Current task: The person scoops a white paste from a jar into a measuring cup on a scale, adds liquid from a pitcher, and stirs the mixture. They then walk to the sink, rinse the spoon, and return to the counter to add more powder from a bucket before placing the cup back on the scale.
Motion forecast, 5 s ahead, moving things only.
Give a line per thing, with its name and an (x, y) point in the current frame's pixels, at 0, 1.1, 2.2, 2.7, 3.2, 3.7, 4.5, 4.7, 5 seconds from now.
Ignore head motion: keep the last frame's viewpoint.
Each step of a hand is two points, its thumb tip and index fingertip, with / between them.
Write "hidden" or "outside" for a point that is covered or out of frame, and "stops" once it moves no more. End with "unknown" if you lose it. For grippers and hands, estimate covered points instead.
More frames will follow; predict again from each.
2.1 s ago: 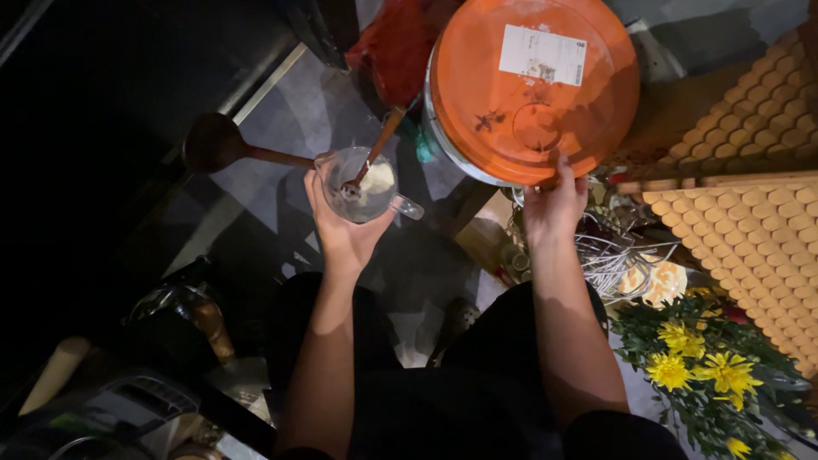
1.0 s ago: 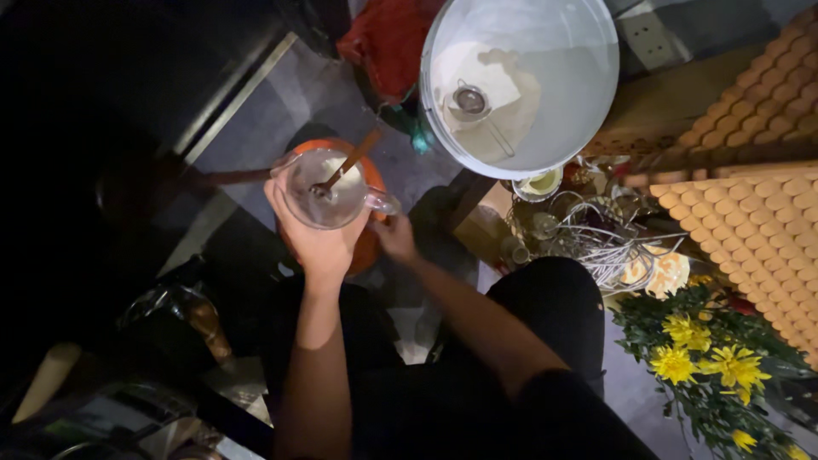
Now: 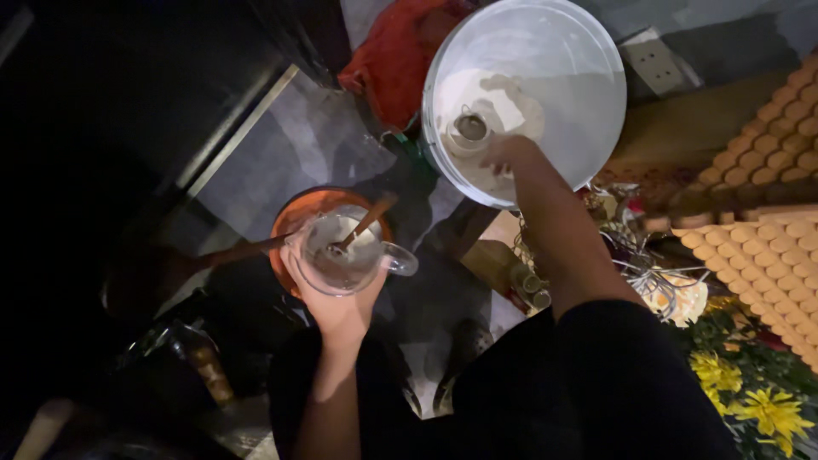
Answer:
glass measuring cup with wooden spoon: (343, 250) (354, 249) (384, 220) (393, 208) (415, 245) hidden hidden hidden hidden
dark wooden ladle: (179, 271) (199, 259) (271, 179) (296, 158) (290, 212) hidden hidden hidden hidden
small metal sieve: (476, 132) (481, 99) (514, 85) (517, 109) (501, 126) (501, 126) hidden hidden hidden
left hand: (388, 253)/(313, 221) (395, 259)/(328, 222) (416, 243)/(356, 195) (418, 233)/(369, 183) (453, 264)/(374, 215) unknown
right hand: (480, 160)/(491, 156) (498, 114)/(501, 111) (529, 131)/(522, 137) (543, 149)/(543, 136) (498, 264)/(489, 247) outside unknown

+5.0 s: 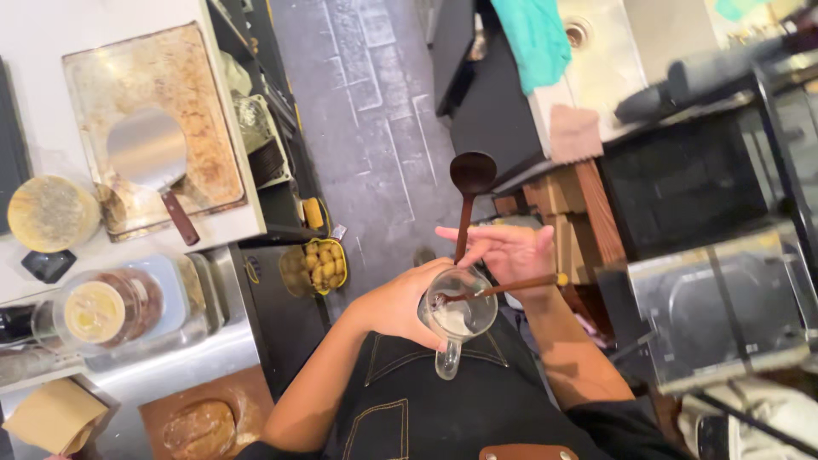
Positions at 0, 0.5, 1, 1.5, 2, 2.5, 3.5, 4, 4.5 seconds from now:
glass measuring cup with wooden spoon: (460, 303) (441, 41) outside outside outside outside outside outside outside
dark wooden ladle: (470, 189) outside outside stops
left hand: (447, 351)/(473, 281) (436, 86)/(453, 29) outside outside outside outside outside outside outside
right hand: (559, 229)/(471, 234) outside outside outside outside outside outside outside outside

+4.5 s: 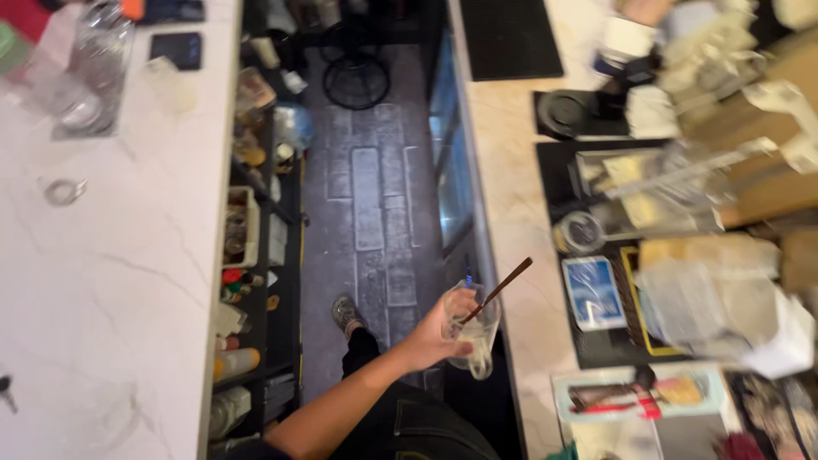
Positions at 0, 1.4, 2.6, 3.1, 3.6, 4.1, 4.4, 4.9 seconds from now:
glass measuring cup with wooden spoon: (470, 326) (166, 46) (161, 42) (161, 42) hidden hidden hidden hidden
left hand: (473, 350)/(472, 293) (185, 39)/(153, 58) (304, 155)/(307, 168) (330, 182)/(333, 191) (365, 285)/(387, 286) outside outside outside
right hand: (580, 399)/(576, 383) (385, 97)/(385, 102) (344, 63)/(345, 73) (325, 91)/(323, 99) (286, 216)/(289, 221) (294, 445)/(294, 441) outside outside

